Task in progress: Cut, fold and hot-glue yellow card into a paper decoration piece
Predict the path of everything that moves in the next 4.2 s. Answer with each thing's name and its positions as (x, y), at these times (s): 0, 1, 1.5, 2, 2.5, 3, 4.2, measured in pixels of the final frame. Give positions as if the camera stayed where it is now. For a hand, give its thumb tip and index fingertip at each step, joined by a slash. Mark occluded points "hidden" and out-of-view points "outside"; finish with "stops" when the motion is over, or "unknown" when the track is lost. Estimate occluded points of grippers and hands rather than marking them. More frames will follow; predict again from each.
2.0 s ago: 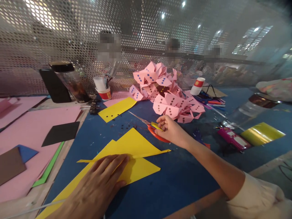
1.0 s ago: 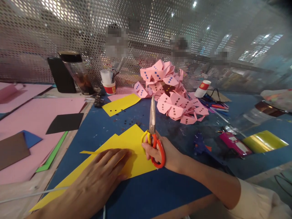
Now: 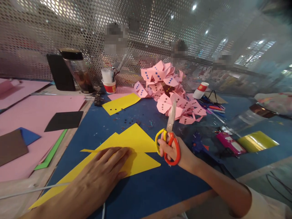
red and yellow handled scissors: (169, 130) (183, 128) (153, 130) (148, 130) (147, 128) (133, 130) (124, 129)
yellow card triangle with folded edge: (136, 140) (135, 140) (133, 140) (130, 141) (129, 141) (127, 139) (140, 139)
left hand: (119, 171)/(132, 160) (120, 170)/(132, 162) (118, 159)/(129, 157) (105, 149)/(104, 155) (103, 149)/(104, 155) (102, 149)/(104, 155) (99, 152)/(98, 154)
right hand: (157, 140)/(161, 147) (167, 136)/(169, 149) (140, 140)/(145, 149) (137, 140)/(143, 150) (133, 140)/(138, 154) (119, 141)/(125, 153) (110, 142)/(117, 151)

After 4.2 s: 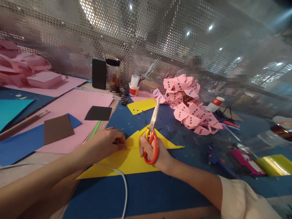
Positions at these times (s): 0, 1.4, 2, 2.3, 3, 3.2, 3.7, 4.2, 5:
red and yellow handled scissors: (151, 128) (146, 127) (138, 125) (140, 125) (138, 124) (140, 124) (132, 123) (136, 124) (129, 123)
yellow card triangle with folded edge: (160, 140) (158, 138) (152, 134) (152, 134) (151, 132) (151, 132) (147, 131) (148, 131) (144, 129)
left hand: (125, 144)/(123, 146) (117, 146)/(117, 146) (116, 147)/(118, 147) (116, 146)/(117, 147) (117, 146)/(118, 146) (117, 146)/(118, 146) (118, 146)/(117, 147) (112, 145)/(114, 147) (113, 145)/(114, 147)
right hand: (141, 136)/(143, 145) (135, 135)/(137, 143) (129, 135)/(133, 140) (129, 134)/(132, 139) (126, 133)/(130, 138) (126, 133)/(130, 139) (121, 134)/(126, 142) (123, 133)/(127, 139) (120, 133)/(125, 139)

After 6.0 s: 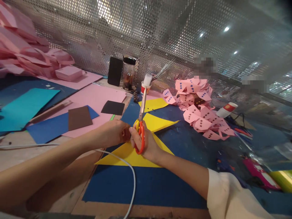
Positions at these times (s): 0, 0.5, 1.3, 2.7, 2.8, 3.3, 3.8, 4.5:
red and yellow handled scissors: (141, 119) (145, 117) (182, 118) (149, 113) (149, 114) (148, 114) (136, 112) (144, 112)
yellow card triangle with folded edge: (152, 123) (153, 120) (159, 136) (166, 134) (166, 134) (166, 134) (163, 134) (165, 135)
left hand: (125, 138)/(126, 139) (126, 137)/(128, 139) (133, 134)/(132, 137) (155, 180)/(159, 151) stops
right hand: (132, 127)/(135, 135) (134, 126)/(136, 132) (169, 122)/(170, 131) (138, 121)/(142, 129) (138, 121)/(142, 129) (135, 120)/(140, 129) (126, 121)/(133, 128) (132, 119)/(136, 128)

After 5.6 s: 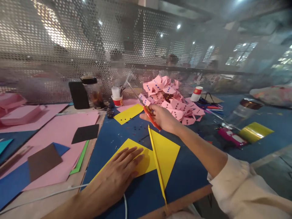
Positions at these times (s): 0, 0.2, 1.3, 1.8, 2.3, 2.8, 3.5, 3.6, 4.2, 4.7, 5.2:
red and yellow handled scissors: (145, 107) (156, 115) (163, 126) stops
yellow card triangle with folded edge: (164, 156) (165, 155) (154, 138) (146, 145) stops
left hand: (135, 169)/(147, 157) (141, 155)/(154, 151) (145, 140)/(146, 145) (141, 156)/(145, 160) (137, 156)/(137, 161) (136, 155)/(137, 161) (137, 158)/(139, 158) (136, 157)/(139, 157) (137, 156)/(139, 157) (140, 158)/(141, 162) (139, 155)/(141, 160)
right hand: (139, 117)/(148, 115) (156, 123)/(162, 124) (170, 126)/(170, 125) (153, 155)/(156, 156) (155, 156)/(156, 155) (154, 158)/(155, 157) (154, 152)/(156, 154) (154, 152)/(156, 154) (154, 152)/(156, 154) (153, 154)/(155, 156) (153, 154)/(155, 155)

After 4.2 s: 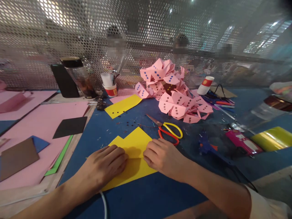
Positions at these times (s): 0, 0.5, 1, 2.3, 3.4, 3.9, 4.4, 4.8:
left hand: (124, 160)/(127, 161) (126, 164)/(128, 167) (127, 158)/(129, 164) (120, 157)/(118, 162) (112, 157)/(112, 160) (112, 158)/(110, 160) (112, 156)/(110, 160) (113, 155)/(109, 158)
right hand: (145, 156)/(147, 158) (144, 159)/(147, 160) (144, 158)/(147, 159) (151, 157)/(153, 158) (154, 153)/(157, 157) (154, 153)/(160, 154) (159, 152)/(164, 155) (157, 151)/(165, 150)

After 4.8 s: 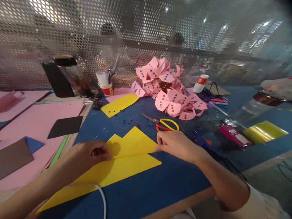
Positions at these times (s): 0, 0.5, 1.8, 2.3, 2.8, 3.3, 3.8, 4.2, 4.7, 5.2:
left hand: (110, 153)/(106, 156) (107, 153)/(101, 158) (117, 155)/(116, 153) (127, 151)/(128, 156) (126, 151)/(126, 152) (125, 150)/(127, 154) (125, 150)/(126, 151) (122, 150)/(124, 152) (120, 157)/(126, 157) (121, 157)/(126, 156)
right hand: (154, 148)/(161, 146) (155, 149)/(165, 147) (157, 149)/(166, 147) (157, 148)/(166, 147) (156, 149)/(162, 146) (145, 152)/(146, 153) (145, 152)/(146, 154) (147, 152)/(147, 154) (146, 151)/(149, 154) (146, 150)/(149, 153)

